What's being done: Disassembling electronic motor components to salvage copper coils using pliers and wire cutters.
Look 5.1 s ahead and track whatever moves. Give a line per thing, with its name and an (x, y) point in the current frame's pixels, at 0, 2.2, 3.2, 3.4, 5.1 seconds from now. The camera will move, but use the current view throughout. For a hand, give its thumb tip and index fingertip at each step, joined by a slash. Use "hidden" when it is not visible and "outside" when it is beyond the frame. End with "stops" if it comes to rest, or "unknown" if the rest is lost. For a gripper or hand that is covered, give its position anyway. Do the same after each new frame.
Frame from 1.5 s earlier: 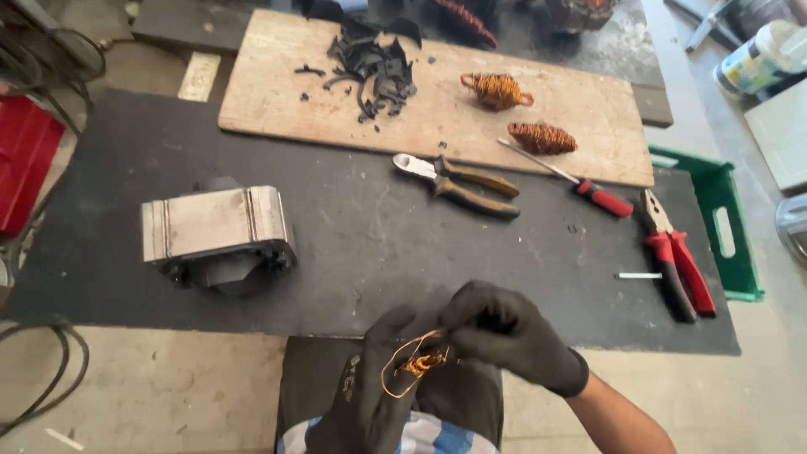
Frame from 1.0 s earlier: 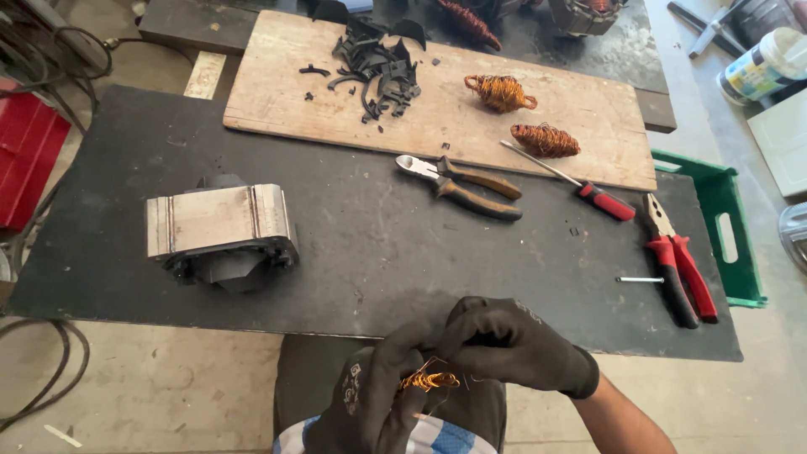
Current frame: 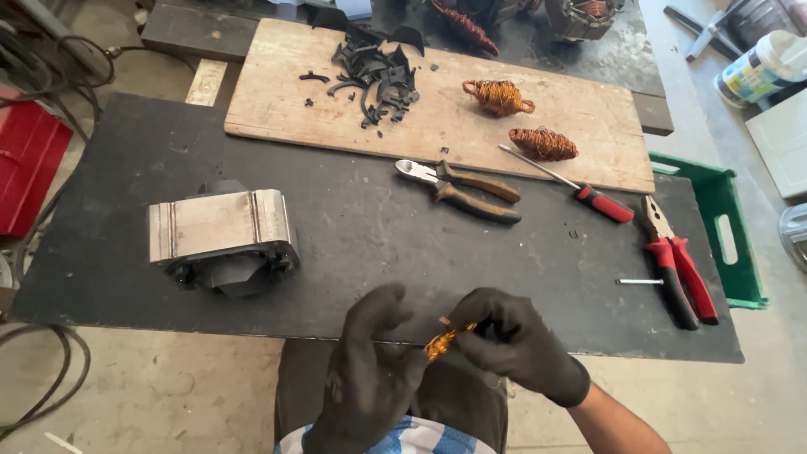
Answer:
thin twisted copper wire bundle: (440, 343) (572, 342) (460, 361) (483, 376) (539, 367)
left hand: (424, 355)/(403, 303) (388, 426)/(384, 355) (441, 392)/(433, 382) (436, 383)/(455, 374) outside/(447, 397)
right hand: (457, 331)/(455, 326) (617, 333)/(593, 320) (499, 382)/(502, 379) (510, 407)/(503, 383) (582, 410)/(542, 385)

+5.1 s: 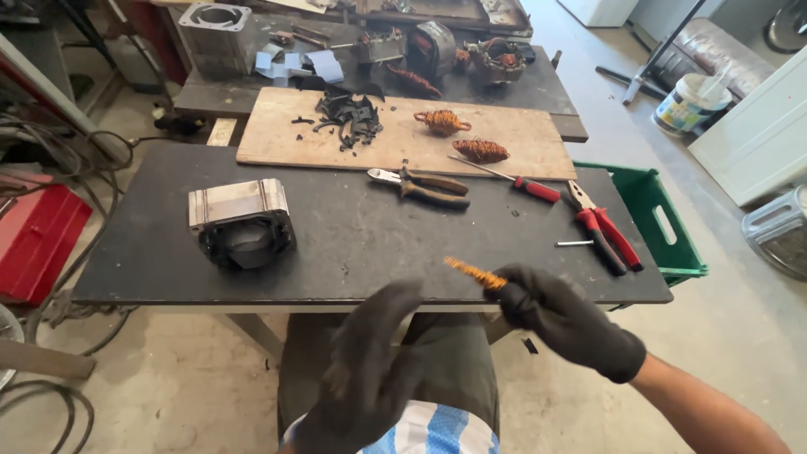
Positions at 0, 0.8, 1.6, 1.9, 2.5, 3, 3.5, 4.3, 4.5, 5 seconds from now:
thin twisted copper wire bundle: (482, 275) (432, 319) (419, 390) (416, 405) (424, 376) (459, 279) (525, 206) (447, 354) (468, 367) (449, 352)
left hand: (417, 349)/(414, 299) (410, 362)/(433, 350) (413, 350)/(416, 352) (407, 348)/(418, 348) (412, 356)/(422, 357) (416, 353)/(427, 352) (400, 381)/(403, 403) (267, 287)/(287, 291) (294, 295)/(304, 287) (391, 338)/(382, 295)
right hand: (511, 292)/(489, 295) (451, 331)/(439, 315) (462, 380)/(449, 366) (460, 376)/(454, 370) (445, 371)/(436, 360) (481, 288)/(471, 306) (539, 223)/(524, 244) (472, 350)/(463, 345) (493, 359)/(476, 377) (466, 352)/(468, 370)

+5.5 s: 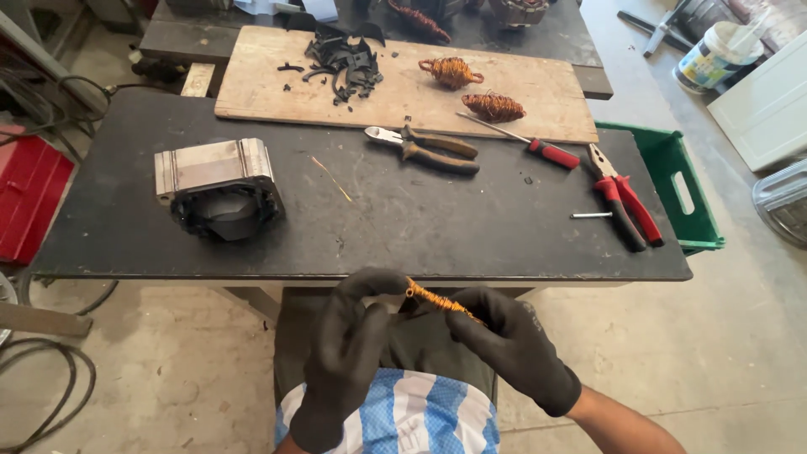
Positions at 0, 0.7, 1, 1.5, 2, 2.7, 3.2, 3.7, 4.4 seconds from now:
thin twisted copper wire bundle: (440, 300) (448, 293) (445, 291) (431, 303) (427, 313) (466, 269) (445, 290) (429, 305) (423, 349)
left hand: (384, 305)/(401, 288) (384, 301)/(376, 280) (397, 291)/(379, 278) (390, 282)/(378, 272) (381, 281)/(367, 280) (354, 272)/(345, 290) (368, 328)/(378, 304) (416, 328)/(430, 313) (410, 326)/(424, 318)
right hand: (452, 317)/(442, 311) (458, 313)/(453, 302) (455, 311)/(455, 294) (443, 322)/(443, 308) (442, 328)/(433, 311) (483, 277)/(479, 290) (462, 301)/(454, 300) (459, 319)/(463, 340) (477, 343)/(441, 320)

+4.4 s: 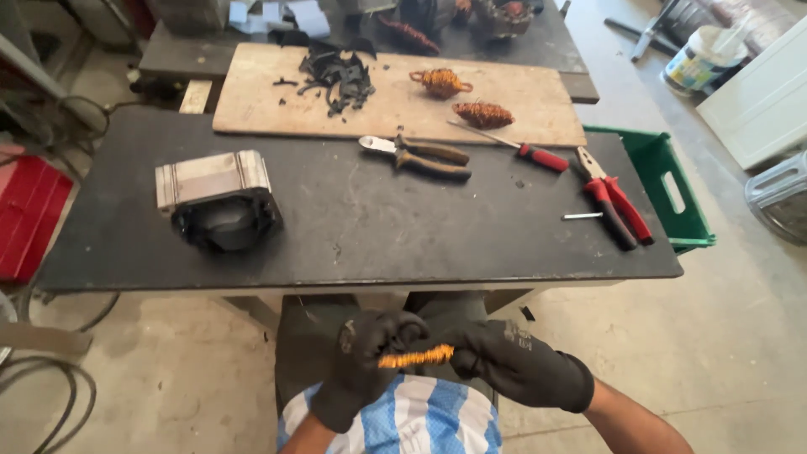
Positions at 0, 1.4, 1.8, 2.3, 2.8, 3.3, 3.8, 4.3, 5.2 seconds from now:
thin twisted copper wire bundle: (420, 357) (434, 368) (419, 376) (431, 338) (448, 275) (414, 228) (390, 235) (359, 220) (382, 184)
reddish-orange spindle-shaped copper coil: (483, 115) (483, 115) (483, 115) (483, 115) (483, 115) (483, 115) (483, 115) (483, 115) (429, 208)
left hand: (406, 335)/(421, 327) (395, 359)/(419, 356) (416, 337)/(423, 338) (415, 307)/(430, 316) (407, 271)/(409, 259) (420, 238)/(435, 226) (409, 232)/(424, 229) (379, 228)/(382, 201) (418, 217)/(413, 179)
right hand: (472, 349)/(436, 328) (482, 339)/(483, 339) (471, 358)/(472, 364) (467, 333)/(463, 328) (480, 289)/(476, 289) (447, 252)/(447, 274) (427, 260)/(436, 271) (439, 235)/(436, 211) (459, 205)/(431, 190)

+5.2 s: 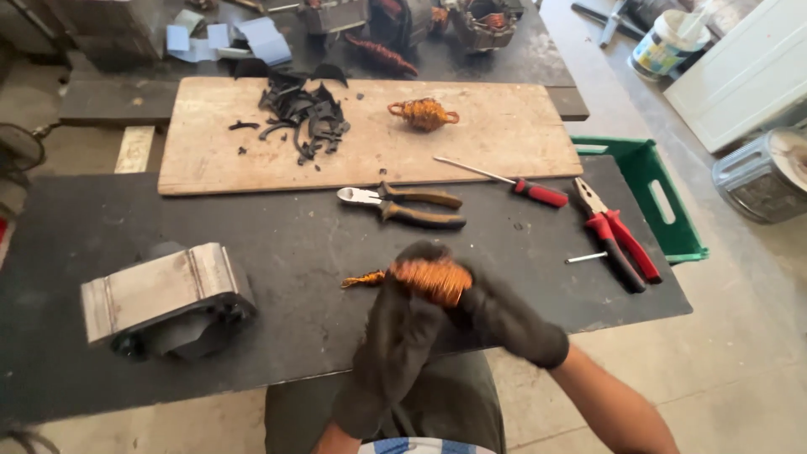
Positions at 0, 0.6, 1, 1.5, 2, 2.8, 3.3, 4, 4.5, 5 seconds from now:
reddish-orange spindle-shaped copper coil: (431, 279) (400, 311) (397, 319) (404, 329) (407, 326) (421, 319) (419, 303) (445, 394) (415, 368) (405, 296)
left hand: (427, 316)/(412, 253) (412, 316)/(416, 288) (406, 306)/(411, 288) (425, 330)/(413, 263) (412, 326)/(382, 260) (411, 326)/(399, 307) (397, 353)/(397, 354) (415, 391)/(416, 401) (408, 355)/(422, 339) (425, 316)/(423, 271)
right hand: (469, 283)/(432, 255) (438, 332)/(420, 335) (421, 344)/(435, 302) (435, 349)/(409, 323) (420, 353)/(431, 303) (418, 355)/(414, 311) (446, 314)/(417, 334) (466, 404)/(425, 361) (448, 378)/(412, 369) (418, 179)/(428, 130)

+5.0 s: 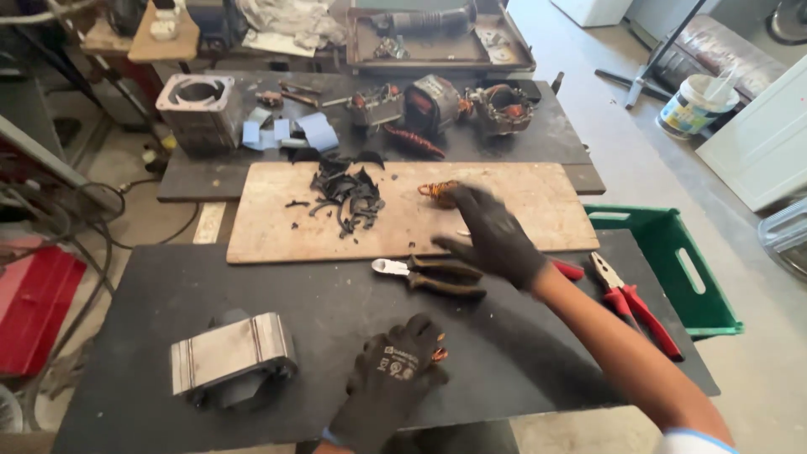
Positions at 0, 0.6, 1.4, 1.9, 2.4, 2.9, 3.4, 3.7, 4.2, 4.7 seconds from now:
thin twisted copper wire bundle: hidden hidden hidden hidden hidden hidden hidden (504, 291) (502, 314) hidden
reddish-orange spindle-shaped copper coil: (426, 357) (403, 356) (457, 342) (437, 336) (421, 347) (466, 315) (406, 302) (447, 294) (499, 280) (511, 294)
golden copper coil with looped ends: (445, 193) (461, 256) (494, 389) (471, 356) (449, 354) (488, 349) (453, 343) (463, 333) (486, 329) (505, 340)
dark red slender copper coil: (415, 141) (440, 194) (501, 318) (484, 319) (466, 316) (502, 307) (492, 313) (494, 303) (606, 320) (549, 317)
left hand: (444, 378)/(443, 335) (422, 359)/(408, 353) (485, 325)/(476, 313) unknown
right hand: (439, 251)/(448, 208) (399, 141)/(409, 131) (488, 339)/(476, 297) (505, 325)/(465, 304) (462, 335)/(431, 329) (514, 322)/(479, 293) (496, 317)/(469, 303) (493, 324)/(494, 291) (584, 320)/(570, 303) (540, 310)/(523, 282)

